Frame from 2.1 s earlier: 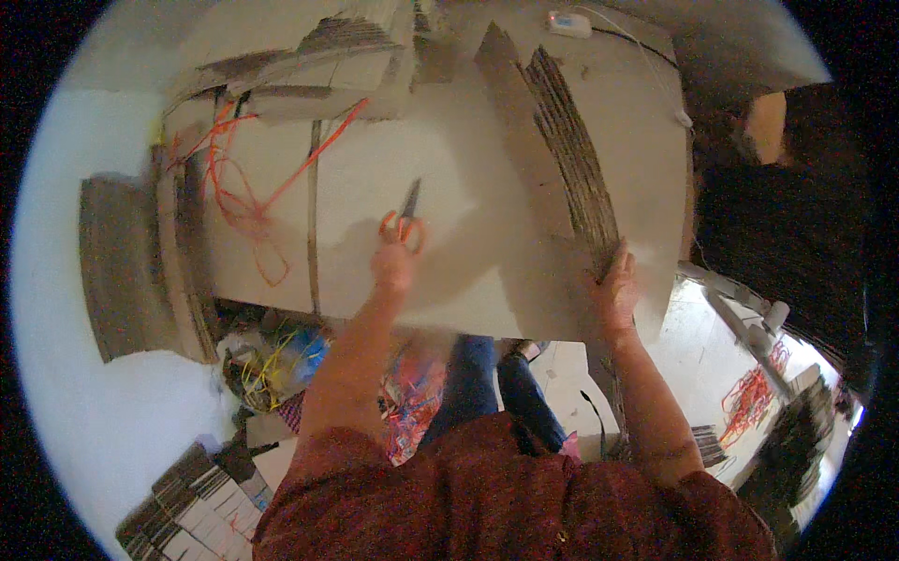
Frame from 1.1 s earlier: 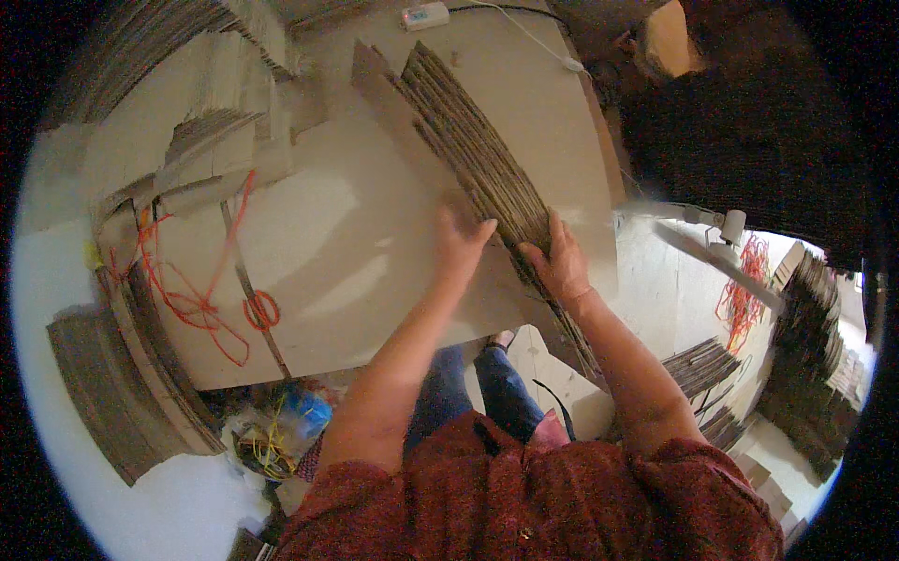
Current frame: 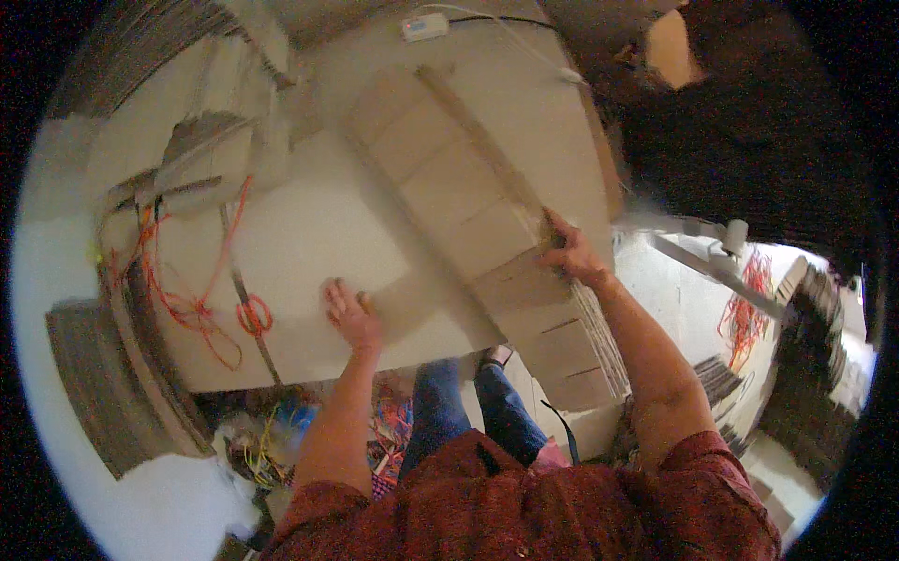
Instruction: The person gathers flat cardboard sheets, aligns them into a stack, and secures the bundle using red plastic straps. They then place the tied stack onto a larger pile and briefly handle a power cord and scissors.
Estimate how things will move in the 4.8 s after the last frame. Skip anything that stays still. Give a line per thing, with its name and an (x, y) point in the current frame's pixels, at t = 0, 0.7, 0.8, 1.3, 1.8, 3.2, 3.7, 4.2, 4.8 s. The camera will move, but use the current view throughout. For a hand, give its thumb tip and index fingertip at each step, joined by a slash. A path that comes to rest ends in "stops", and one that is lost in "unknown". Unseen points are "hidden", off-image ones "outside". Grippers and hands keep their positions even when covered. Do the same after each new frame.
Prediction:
orange-handled scissors: (251, 309) (251, 309) (251, 309) (275, 308) (186, 310) hidden hidden hidden hidden
stack of slotted cardboard sheets: (485, 231) (564, 156) (564, 156) (564, 156) (564, 156) hidden hidden hidden hidden
red plastic strap: hidden hidden hidden hidden hidden (379, 484) (393, 512) (374, 497) (406, 527)
left hand: (372, 291)/(347, 276) (398, 291)/(365, 273) (404, 295)/(372, 276) (277, 312)/(258, 303) (207, 323)/(192, 317) (382, 489)/(383, 489) (431, 515)/(430, 509) (474, 504)/(475, 500) (568, 485)/(573, 484)
right hand: (545, 260)/(549, 213) (424, 278)/(422, 235) (403, 271)/(408, 226) (407, 270)/(419, 225) (413, 272)/(420, 228) (406, 439)/(399, 432) (347, 509)/(356, 509) (251, 474)/(256, 470) (150, 487)/(143, 474)

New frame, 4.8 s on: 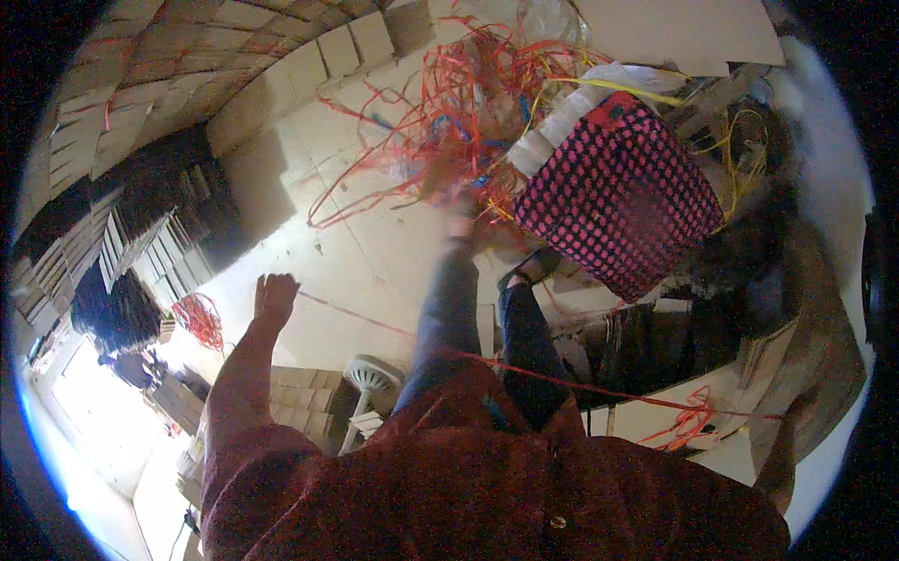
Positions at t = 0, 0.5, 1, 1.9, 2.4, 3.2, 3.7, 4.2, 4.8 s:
red plastic strap: (534, 373) (605, 265) (647, 178) (616, 157) (600, 189) (621, 176) (696, 276) (744, 365) (657, 425)
red plastic strap: hidden hidden hidden hidden hidden (529, 242) (580, 308) (586, 340) (632, 320)
left hand: (296, 290)/(290, 291) (266, 252)/(267, 249) (427, 229)/(422, 215) (473, 218)/(472, 212) (477, 262)/(480, 259) (466, 276)/(470, 267) (511, 323)/(509, 321) (488, 331)/(489, 328) (441, 296)/(442, 292)
right hand: (819, 382)/(817, 380) (793, 367)/(793, 363) (629, 208)/(629, 202) (609, 173)/(609, 183) (578, 210)/(571, 220) (574, 198)/(559, 208) (645, 290)/(627, 300) (676, 356)/(656, 354) (809, 366)/(783, 367)

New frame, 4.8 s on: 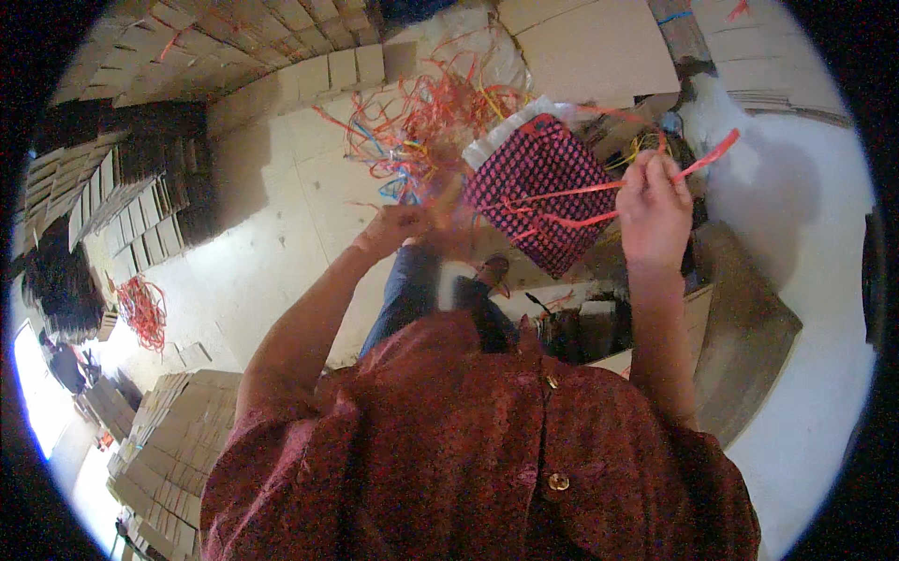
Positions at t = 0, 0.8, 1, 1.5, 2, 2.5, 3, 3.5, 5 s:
red plastic strap: (590, 220) (685, 252) (696, 280) (770, 279) (663, 276) (640, 249) (601, 321) (569, 388) (505, 304)
red plastic strap: (562, 194) (663, 172) (618, 163) (553, 244) (594, 237) (629, 231) (608, 289) (577, 376) (538, 301)
left hand: (427, 224)/(426, 225) (297, 98)/(296, 104) (283, 93)/(280, 98) (355, 206)/(359, 180) (619, 270)/(612, 255) (578, 304)/(571, 274) (443, 259)/(450, 251) (293, 180)/(285, 185) (669, 137)/(668, 134)
right hand: (654, 156)/(640, 160) (771, 221)/(764, 207) (780, 258)/(774, 249) (721, 267)/(708, 262) (592, 291)/(579, 273) (564, 298)/(573, 264) (690, 312)/(693, 302) (639, 425)/(636, 421) (410, 401)/(407, 404)

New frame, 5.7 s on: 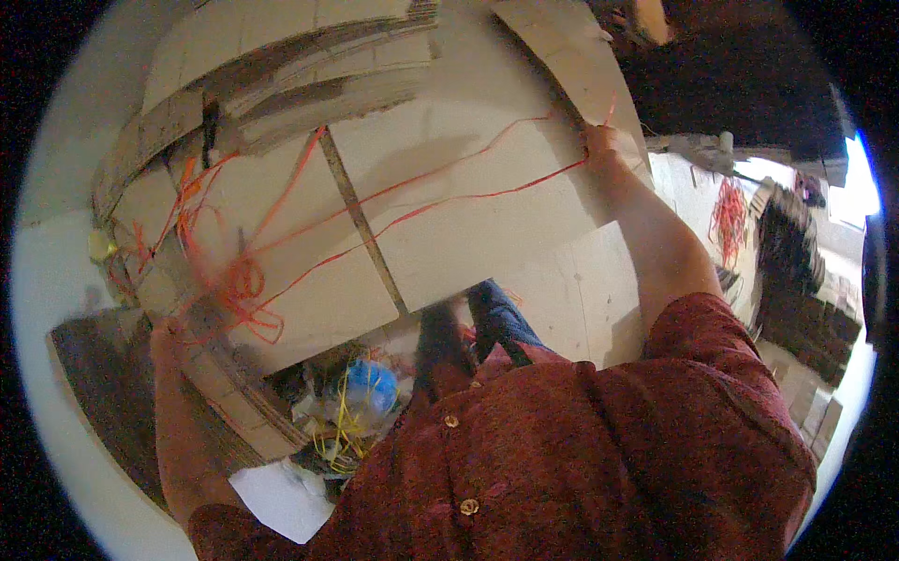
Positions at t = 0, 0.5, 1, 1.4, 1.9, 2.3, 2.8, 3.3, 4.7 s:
red plastic strap: (386, 227) (429, 181) stops
red plastic strap: (368, 198) (395, 193) (395, 193) (395, 193) (395, 193) (395, 193) (395, 193) (395, 193) hidden
left hand: (176, 332)/(171, 332) (287, 300)/(275, 270) (421, 252)/(371, 228) (417, 256)/(366, 227) (419, 256)/(366, 229) (418, 255)/(369, 225) (425, 255)/(376, 228) (432, 254)/(385, 228) (413, 250)/(364, 215)
right hand: (582, 127)/(578, 128) (581, 245)/(597, 240) (555, 215)/(554, 176) (548, 220)/(552, 177) (550, 222)/(554, 178) (550, 220)/(555, 178) (553, 223)/(556, 178) (553, 223)/(556, 178) (541, 216)/(552, 172)

